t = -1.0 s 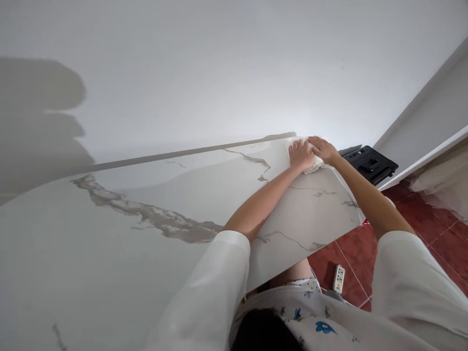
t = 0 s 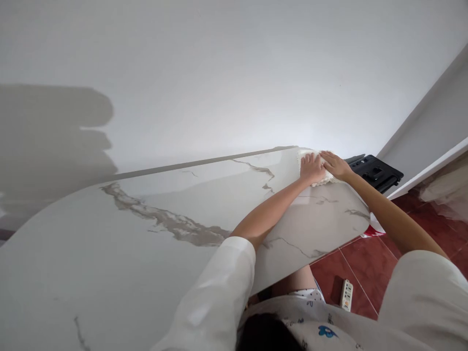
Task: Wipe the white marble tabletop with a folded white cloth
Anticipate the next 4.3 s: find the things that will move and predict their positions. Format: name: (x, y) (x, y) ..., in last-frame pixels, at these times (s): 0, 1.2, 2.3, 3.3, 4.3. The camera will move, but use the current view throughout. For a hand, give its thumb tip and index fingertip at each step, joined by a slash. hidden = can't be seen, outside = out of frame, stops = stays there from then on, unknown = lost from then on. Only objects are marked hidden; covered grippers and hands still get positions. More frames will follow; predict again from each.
folded white cloth: (316, 168) (313, 190) (291, 157) (317, 217) (284, 169)
left hand: (322, 164)/(319, 156) (318, 184)/(317, 180) (299, 152)/(296, 146) (326, 214)/(320, 194) (287, 164)/(288, 156)
right hand: (324, 163)/(319, 154) (320, 182)/(315, 174) (301, 152)/(295, 146) (328, 210)/(320, 194) (289, 161)/(285, 154)

